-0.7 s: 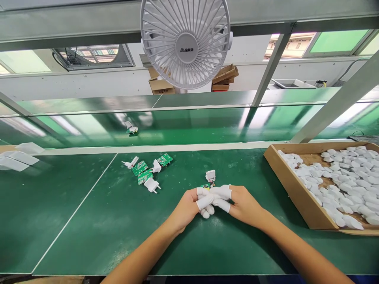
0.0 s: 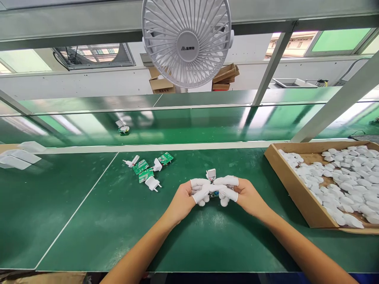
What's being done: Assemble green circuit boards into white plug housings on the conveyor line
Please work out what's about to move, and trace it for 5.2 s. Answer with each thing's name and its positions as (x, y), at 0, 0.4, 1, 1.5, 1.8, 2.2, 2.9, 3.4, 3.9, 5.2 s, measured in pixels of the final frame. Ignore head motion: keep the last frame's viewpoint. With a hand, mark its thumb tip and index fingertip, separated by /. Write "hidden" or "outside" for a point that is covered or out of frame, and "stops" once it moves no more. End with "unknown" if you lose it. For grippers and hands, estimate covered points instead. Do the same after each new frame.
green circuit board with yellow transformer and white plug: (211, 186) (210, 188) (208, 181) (213, 183) (213, 183) (215, 185) (217, 192) (216, 194) (210, 175) (202, 174)
left hand: (210, 192)/(212, 184) (210, 199)/(203, 181) (206, 195)/(209, 176) (206, 190)/(208, 179) (206, 189)/(208, 179) (208, 189)/(210, 180) (211, 193)/(214, 184) (211, 193)/(214, 185) (202, 181)/(201, 170) (199, 177)/(193, 170)
right hand: (219, 192)/(212, 183) (231, 178)/(228, 171) (239, 168)/(239, 164) (234, 168)/(230, 164) (229, 173)/(224, 171) (226, 180)/(223, 179) (222, 185)/(221, 182) (220, 190)/(214, 189) (220, 187)/(212, 184) (233, 170)/(225, 167)

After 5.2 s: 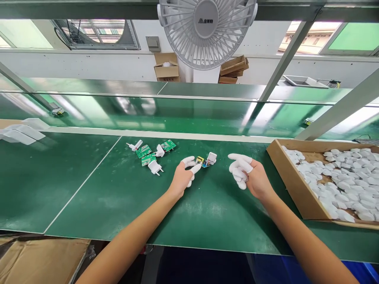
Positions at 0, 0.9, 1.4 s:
green circuit board with yellow transformer and white plug: (204, 162) (207, 170) (210, 169)
left hand: (201, 164)/(196, 158) (203, 177)/(203, 164) (207, 175)/(208, 166)
right hand: (236, 159)/(227, 157) (237, 157)/(238, 154) (225, 166)/(224, 161)

